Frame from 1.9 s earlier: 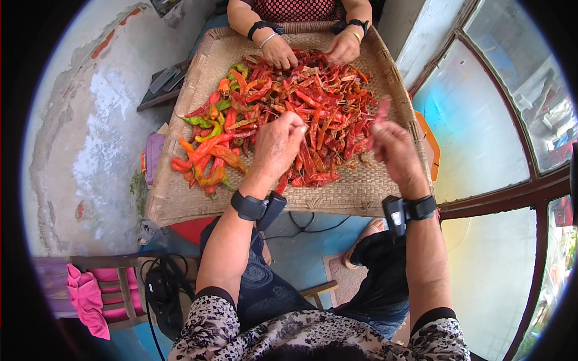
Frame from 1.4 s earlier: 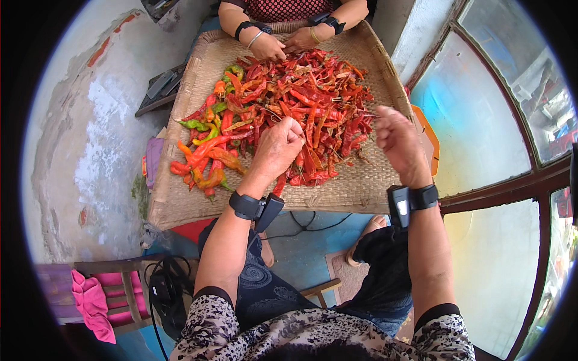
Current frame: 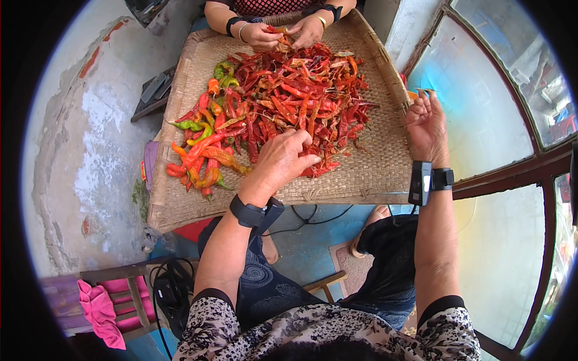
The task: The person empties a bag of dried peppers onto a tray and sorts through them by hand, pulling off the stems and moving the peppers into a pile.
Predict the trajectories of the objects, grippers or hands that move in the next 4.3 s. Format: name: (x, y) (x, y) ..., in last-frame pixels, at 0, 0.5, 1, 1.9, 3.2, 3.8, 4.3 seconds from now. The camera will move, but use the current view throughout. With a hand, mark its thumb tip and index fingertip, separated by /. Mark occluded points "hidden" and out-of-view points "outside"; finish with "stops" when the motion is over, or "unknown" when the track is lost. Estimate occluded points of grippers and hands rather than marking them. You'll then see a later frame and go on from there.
orange-red dried pepper: (303, 113) (303, 113) (304, 115) (297, 118) (291, 110) (321, 110) (337, 103)
left hand: (311, 153)/(306, 144) (310, 145)/(308, 139) (302, 151)/(312, 142) (299, 124)/(300, 120) (297, 114)/(290, 125) (325, 113)/(322, 116) (314, 118)/(311, 97)
right hand: (434, 90)/(424, 92) (316, 151)/(323, 142) (437, 91)/(418, 86) (308, 130)/(309, 132) (345, 118)/(346, 108) (321, 128)/(320, 133) (337, 113)/(333, 120)

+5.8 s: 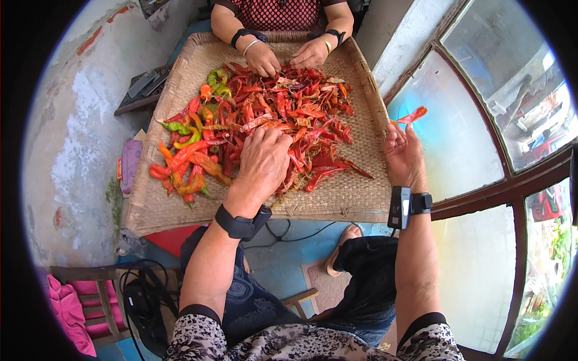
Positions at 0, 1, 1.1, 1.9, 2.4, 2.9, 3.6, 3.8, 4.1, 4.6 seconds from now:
thin dark red pepper: (358, 169) (400, 117) (403, 136) hidden hidden hidden hidden hidden hidden hidden
flat red dried pepper: hidden hidden hidden (325, 126) (400, 128) hidden hidden hidden hidden hidden
broad red dried pepper: hidden hidden hidden hidden hidden hidden (340, 121) (332, 131) (340, 132) hidden
left hand: (283, 152)/(285, 139) (288, 150)/(287, 144) (290, 149)/(290, 143) (285, 151)/(284, 142) (282, 150)/(282, 141) (276, 137)/(277, 127) (298, 144)/(303, 132) (304, 149)/(308, 139) (308, 155)/(309, 152) (305, 156)/(309, 149)
right hand: (401, 120)/(389, 121) (405, 118)/(395, 120) (374, 125)/(370, 125) (327, 139)/(334, 108) (406, 124)/(398, 120) (320, 149)/(315, 135) (332, 129)/(325, 131) (329, 132)/(322, 132) (331, 133)/(328, 134) (375, 118)/(363, 118)

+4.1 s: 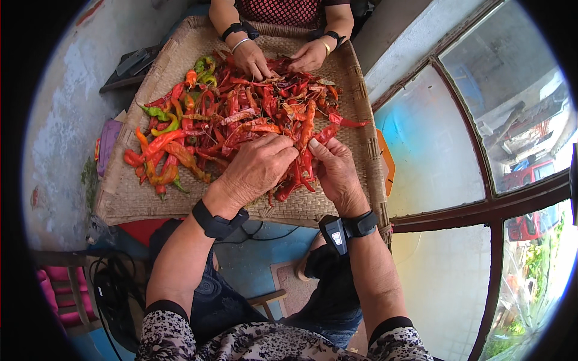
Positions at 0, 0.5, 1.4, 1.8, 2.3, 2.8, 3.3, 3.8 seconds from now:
wrinkled orange-red pepper: (308, 123) (308, 123) (276, 116) (263, 116) (260, 117) (261, 127) hidden hidden
long bright red pepper: hidden hidden hidden (263, 195) (261, 209) (261, 183) (387, 112) hidden
slender red dried pepper: (347, 121) (347, 121) (347, 121) (347, 121) (347, 121) (347, 121) (347, 121) (329, 124)
left hand: (288, 156)/(289, 153) (285, 157)/(289, 150) (266, 119)/(269, 111) (259, 121)/(266, 102) (258, 117)/(267, 107) (257, 121)/(268, 115) (271, 128)/(276, 122) (268, 135)/(273, 129)
right hand: (315, 136)/(311, 137) (362, 125)/(349, 124) (302, 150)/(305, 144) (325, 140)/(327, 138) (281, 185)/(274, 166) (281, 177)/(281, 169) (380, 124)/(372, 128) (321, 147)/(326, 144)

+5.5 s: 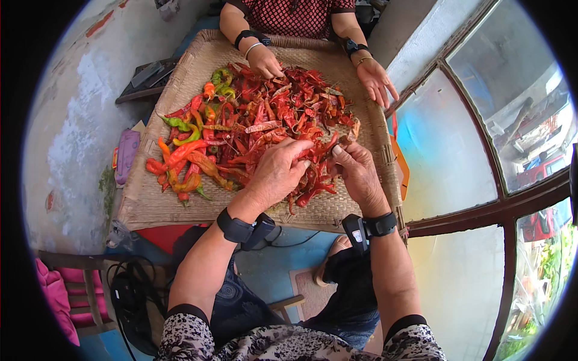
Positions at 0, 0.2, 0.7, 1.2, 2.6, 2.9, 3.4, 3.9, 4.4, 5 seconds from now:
long orange-red pepper: hidden (322, 150) (289, 129) (284, 128) (299, 130) (305, 132) (296, 131) (297, 135) (299, 137) (303, 140)
thin curved red pepper: hidden hidden hidden hidden hidden (344, 155) (401, 163) hidden hidden hidden
left hand: (303, 155)/(306, 143) (317, 164)/(311, 159) (289, 142)/(283, 143) (281, 141)/(278, 136) (292, 144)/(284, 142) (299, 142)/(291, 142) (286, 143)/(282, 140) (285, 149)/(284, 142) (288, 150)/(287, 143) (291, 157)/(288, 152)
right hand: (335, 144)/(330, 153) (340, 146)/(337, 157) (347, 136)/(345, 130) (331, 136)/(330, 123) (355, 154)/(357, 157) (383, 150)/(382, 153) (410, 153)/(408, 154) (322, 163)/(323, 157) (387, 144)/(390, 142) (322, 168)/(334, 168)

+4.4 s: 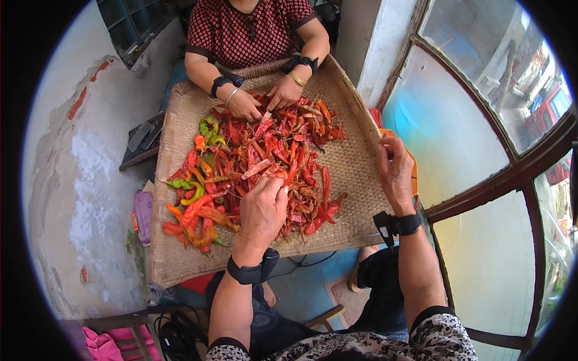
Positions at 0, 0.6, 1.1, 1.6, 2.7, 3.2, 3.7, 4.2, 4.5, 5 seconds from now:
narrow red dried pepper: hidden hidden (326, 198) (389, 146) hidden hidden hidden hidden hidden hidden
small red pepper scrap: hidden hidden hidden hidden (334, 160) (397, 159) hidden hidden hidden hidden
pair of red dried peppers: hidden hidden hidden (326, 219) (326, 219) (326, 219) (320, 223) (359, 172) (405, 145) (412, 145)
left hand: (285, 187)/(282, 180) (290, 193)/(287, 188) (297, 193)/(295, 186) (284, 185)/(281, 179) (289, 182)/(285, 177) (287, 178)/(283, 172) (289, 184)/(286, 177) (284, 178)/(281, 172) stops
right hand: (382, 148)/(385, 145) (328, 186)/(339, 182) (328, 187)/(336, 186) (391, 147)/(396, 147) (330, 162)/(329, 163) (381, 151)/(374, 153) (331, 216)/(323, 210) (368, 163)/(364, 166) (408, 142)/(406, 139) (421, 142)/(415, 141)

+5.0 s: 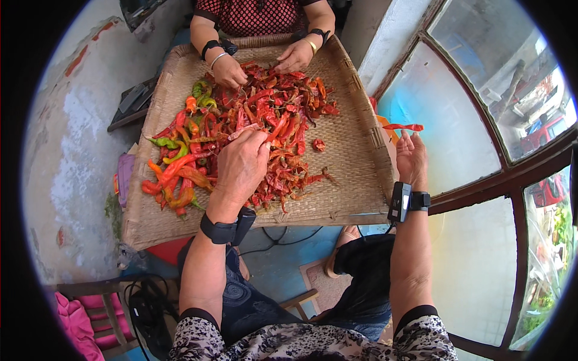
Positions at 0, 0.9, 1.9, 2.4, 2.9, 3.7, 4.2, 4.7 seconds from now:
long orange-red pepper: (277, 127) (265, 127) hidden hidden hidden hidden hidden hidden
stubby red pepper piece: (318, 145) (380, 112) hidden hidden hidden hidden hidden hidden
yellow-brown dried pepper: hidden hidden (292, 130) (288, 150) (403, 121) hidden hidden hidden
long curved dark red pepper: hidden hidden hidden (285, 155) (280, 138) (274, 137) (284, 127) (269, 138)
short red dried pepper: hidden hidden hidden hidden hidden (296, 155) (394, 117) hidden
left hand: (265, 141)/(263, 133) (255, 139)/(254, 128) (251, 150)/(248, 145) (275, 159)/(277, 147) (257, 141)/(257, 134) (260, 143)/(253, 139) (272, 142)/(259, 148) (261, 151)/(250, 153)
right hand: (413, 128)/(407, 126) (380, 110)/(370, 106) (290, 144)/(286, 119) (296, 155)/(293, 145) (399, 116)/(401, 115) (306, 157)/(305, 150) (390, 119)/(384, 122) (291, 155)/(289, 141)

